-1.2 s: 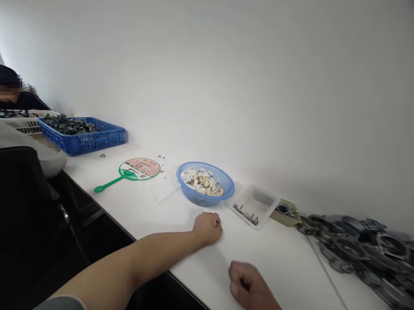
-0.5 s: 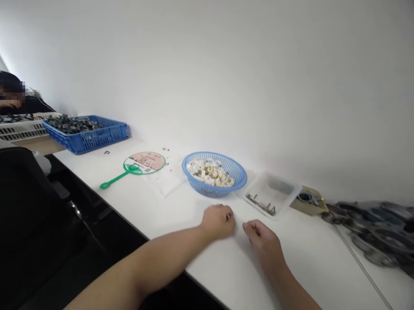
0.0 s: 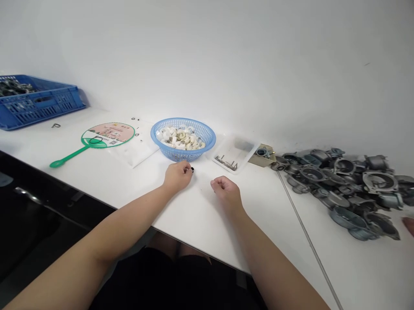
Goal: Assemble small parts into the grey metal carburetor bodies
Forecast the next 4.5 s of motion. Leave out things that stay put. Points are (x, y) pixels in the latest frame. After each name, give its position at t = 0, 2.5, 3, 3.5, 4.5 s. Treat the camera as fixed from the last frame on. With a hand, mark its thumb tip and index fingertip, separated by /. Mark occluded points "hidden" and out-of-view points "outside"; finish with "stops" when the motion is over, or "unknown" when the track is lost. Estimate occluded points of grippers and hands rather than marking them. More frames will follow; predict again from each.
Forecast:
grey metal carburetor body: hidden (121, 126) (131, 122) (219, 187) (216, 184)
left hand: (188, 170)/(190, 171) (123, 126)/(119, 123) (133, 119)/(130, 114) (223, 191)/(224, 176) (213, 179)/(226, 177)

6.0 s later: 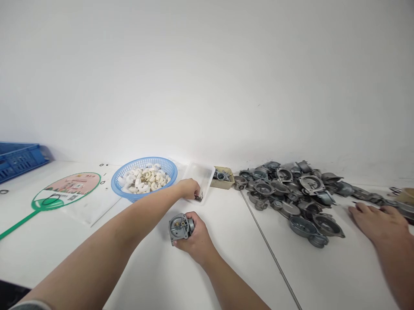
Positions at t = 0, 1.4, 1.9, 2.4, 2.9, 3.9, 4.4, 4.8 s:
grey metal carburetor body: (180, 228) (180, 225) (178, 227) (179, 223) (182, 223) (159, 244) (163, 240) (163, 238)
left hand: (198, 197)/(197, 194) (192, 186)/(194, 185) (164, 207)/(161, 202) (134, 170)/(138, 172) (153, 167)/(152, 163) (164, 220)/(164, 217) (162, 218)/(161, 219) (157, 223)/(155, 221)
right hand: (175, 241)/(182, 225) (175, 234)/(178, 221) (172, 238)/(177, 219) (173, 234)/(180, 219) (179, 234)/(182, 218) (156, 246)/(161, 232) (166, 241)/(162, 219) (173, 237)/(170, 215)

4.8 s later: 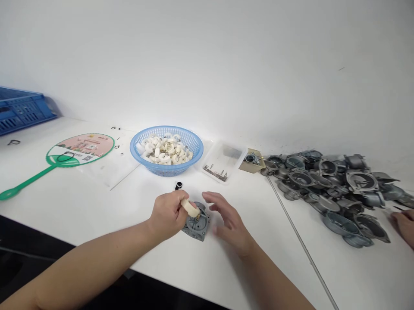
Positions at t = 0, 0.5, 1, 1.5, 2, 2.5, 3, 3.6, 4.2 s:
white plastic float: (190, 208) (192, 223) (198, 224) (207, 215) (204, 242) (211, 228) (213, 223) (217, 219) (206, 214)
left hand: (189, 204)/(187, 201) (198, 217)/(193, 215) (196, 217)/(198, 215) (188, 213)/(193, 202) (192, 209)/(200, 194) (191, 205)/(193, 210) (191, 205)/(182, 211) (190, 202)/(185, 212) (188, 202)/(185, 212)
right hand: (212, 223)/(205, 198) (192, 237)/(192, 229) (204, 227)/(204, 217) (212, 223)/(209, 216) (205, 242)/(202, 244) (213, 227)/(209, 230) (209, 227)/(209, 224) (213, 222)/(211, 225) (201, 221)/(211, 204)

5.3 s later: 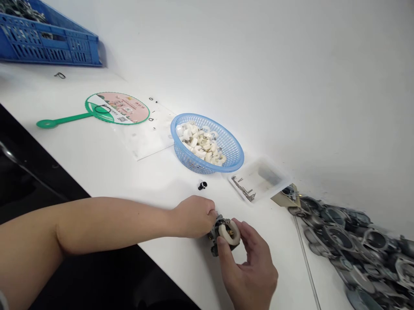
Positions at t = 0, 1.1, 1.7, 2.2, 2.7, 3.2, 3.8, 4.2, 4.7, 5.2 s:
thin metal pin: hidden hidden hidden hidden hidden hidden (213, 207) (216, 214) (213, 227) (213, 231)
left hand: (215, 211)/(206, 220) (214, 210)/(209, 223) (212, 210)/(206, 222) (212, 212)/(206, 225) (208, 212)/(210, 218) (204, 197)/(210, 191) (214, 201)/(219, 208) (218, 208)/(228, 209) (218, 225)/(213, 234) (216, 228)/(219, 239)
right hand: (223, 235)/(239, 221) (223, 237)/(229, 226) (220, 233)/(235, 223) (222, 236)/(234, 222) (225, 235)/(231, 226) stops

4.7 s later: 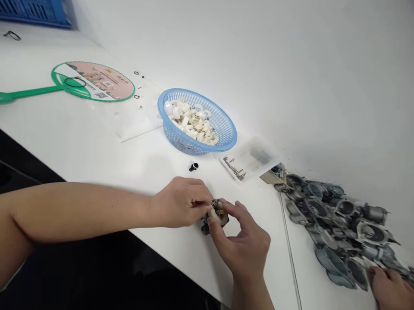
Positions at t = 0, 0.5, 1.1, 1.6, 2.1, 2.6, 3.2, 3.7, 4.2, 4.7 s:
thin metal pin: (206, 205) (205, 209) (204, 213) (203, 215) (202, 213) (206, 213) (209, 213) (209, 212) hidden hidden
left hand: (210, 202)/(206, 212) (208, 206)/(212, 216) (210, 206)/(208, 215) (212, 206)/(207, 215) (210, 205)/(206, 214) (212, 206)/(207, 216) (212, 213)/(213, 221) (209, 211)/(214, 220) (209, 214)/(208, 215) (210, 219)/(223, 210)
right hand: (214, 216)/(223, 204) (214, 217)/(224, 205) (216, 217)/(226, 206) (215, 217)/(225, 206) (215, 218)/(226, 208) (216, 217)/(226, 208) (219, 218)/(228, 209) (219, 219)/(229, 211) (215, 221)/(226, 212) (215, 222)/(223, 210)

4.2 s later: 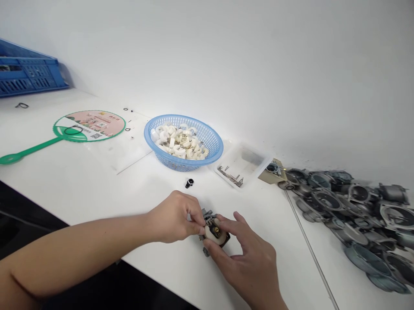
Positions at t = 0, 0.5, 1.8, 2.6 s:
left hand: (204, 229)/(203, 230) (205, 235)/(216, 222) (202, 226)/(217, 205) (196, 243)/(216, 205)

